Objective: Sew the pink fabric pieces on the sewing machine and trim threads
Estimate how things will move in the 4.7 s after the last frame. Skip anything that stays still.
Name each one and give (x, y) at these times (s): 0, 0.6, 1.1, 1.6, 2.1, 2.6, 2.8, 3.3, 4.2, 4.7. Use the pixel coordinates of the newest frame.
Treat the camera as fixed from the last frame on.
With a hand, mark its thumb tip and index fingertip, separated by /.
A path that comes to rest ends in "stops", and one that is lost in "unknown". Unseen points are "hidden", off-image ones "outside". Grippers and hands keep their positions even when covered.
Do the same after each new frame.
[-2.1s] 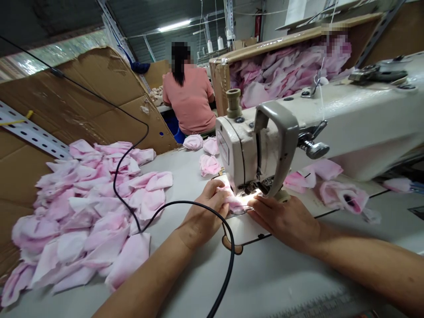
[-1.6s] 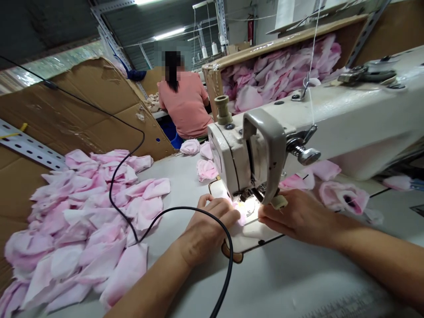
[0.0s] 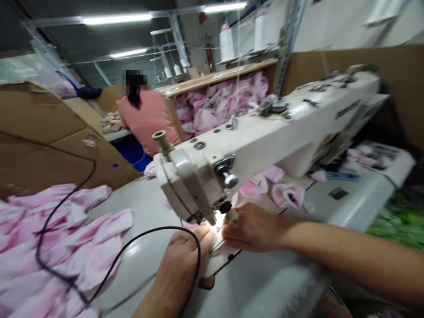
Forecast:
pink fabric flower with yellow center: hidden (201, 222) (199, 226) (198, 229) (205, 243) stops
metal tweezers: hidden (313, 177) (308, 182) (302, 187) (280, 201) (278, 245) (265, 253) (268, 294) (265, 299) (270, 312)
small pink fabric petal: hidden hidden hidden hidden (270, 197) (260, 289) (252, 300) outside (247, 304) (246, 316)
right hand: (226, 240)/(234, 239) (321, 181)/(307, 178) unknown

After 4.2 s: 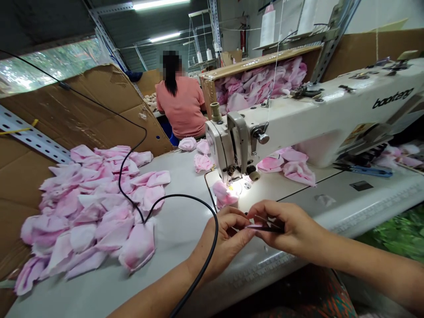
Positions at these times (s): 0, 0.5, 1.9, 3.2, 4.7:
metal tweezers: (266, 228) (269, 231) (256, 224) (248, 215) (235, 215)
small pink fabric petal: (252, 227) (251, 230) (236, 223) (235, 218) (224, 219)
left hand: (258, 230)/(259, 232) (253, 230)/(253, 235) (238, 221)/(239, 227) (218, 197)/(222, 199) (222, 196)/(228, 195)
right hand: (260, 236)/(250, 227) (251, 233)/(255, 236) (257, 230)/(254, 236) (255, 217)/(255, 231) (242, 215)/(244, 224)

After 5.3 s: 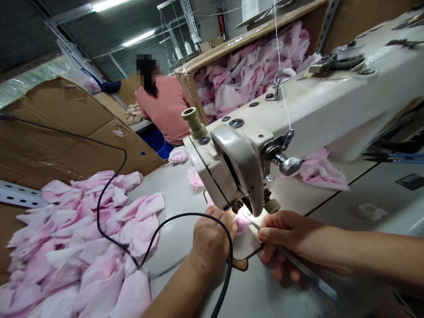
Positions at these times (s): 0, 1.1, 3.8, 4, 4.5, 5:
pink fabric flower with yellow center: (233, 216) (234, 216) (220, 206) (221, 205) (221, 207) (221, 209)
metal tweezers: (291, 259) (278, 254) (262, 211) (262, 211) (262, 212) (260, 215)
left hand: (234, 220)/(236, 220) (237, 220)/(239, 221) (248, 231)/(245, 217) (243, 223)/(244, 217) (245, 226)/(246, 222) (245, 231)/(248, 224)
right hand: (252, 234)/(263, 246) (253, 232)/(255, 247) (274, 208)/(286, 216) (274, 208)/(288, 217) (274, 208)/(291, 217) (271, 209)/(286, 224)

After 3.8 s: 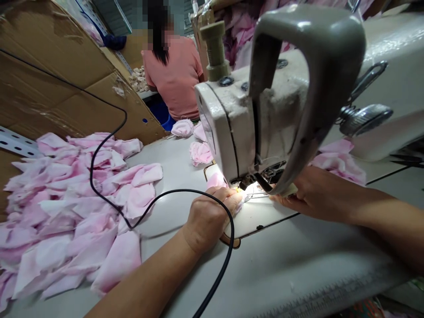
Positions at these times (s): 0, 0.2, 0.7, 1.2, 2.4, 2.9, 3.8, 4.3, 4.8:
pink fabric flower with yellow center: (219, 183) (219, 182) (219, 184) (219, 186) (219, 185) (218, 185) (216, 183) (215, 181) (221, 191)
metal tweezers: (261, 195) (262, 195) (261, 195) (258, 198) (257, 196) (257, 195) (255, 195) (254, 194) (243, 200)
left hand: (243, 211)/(243, 198) (239, 203)/(242, 198) (241, 206)/(244, 202) (241, 211)/(244, 205) (238, 216)/(248, 205) (236, 214)/(246, 198) (233, 217)/(245, 198) (232, 203)/(242, 198) (224, 193)/(220, 196)
right hand: (275, 194)/(285, 203) (276, 193)/(288, 204) (276, 194)/(293, 204) (271, 194)/(284, 211) (271, 193)/(268, 201) unknown

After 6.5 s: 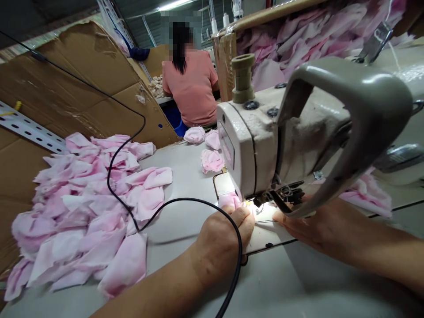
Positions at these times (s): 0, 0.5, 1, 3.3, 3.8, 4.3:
pink fabric flower with yellow center: (231, 202) (230, 196) (236, 201) (245, 213) (249, 215) (252, 214)
metal tweezers: (265, 222) (262, 218) (259, 214) (261, 221) stops
left hand: (245, 232)/(258, 218) (245, 232)/(256, 217) (243, 215)/(245, 222) (244, 219)/(245, 226) (247, 218)/(249, 224) (251, 218)/(251, 220)

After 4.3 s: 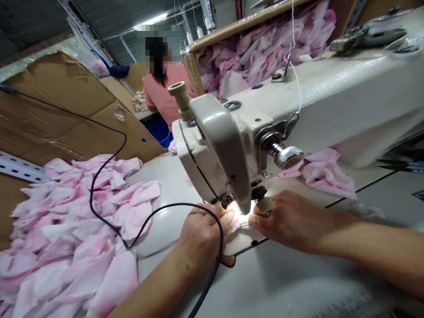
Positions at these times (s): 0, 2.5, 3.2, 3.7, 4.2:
pink fabric flower with yellow center: (235, 218) (217, 207) (222, 213) (226, 218) (224, 216)
metal tweezers: (246, 223) hidden hidden (247, 212) (240, 215)
left hand: (234, 223)/(235, 224) (236, 231)/(238, 228) unknown
right hand: (262, 219)/(265, 229) (261, 201)/(263, 211) unknown

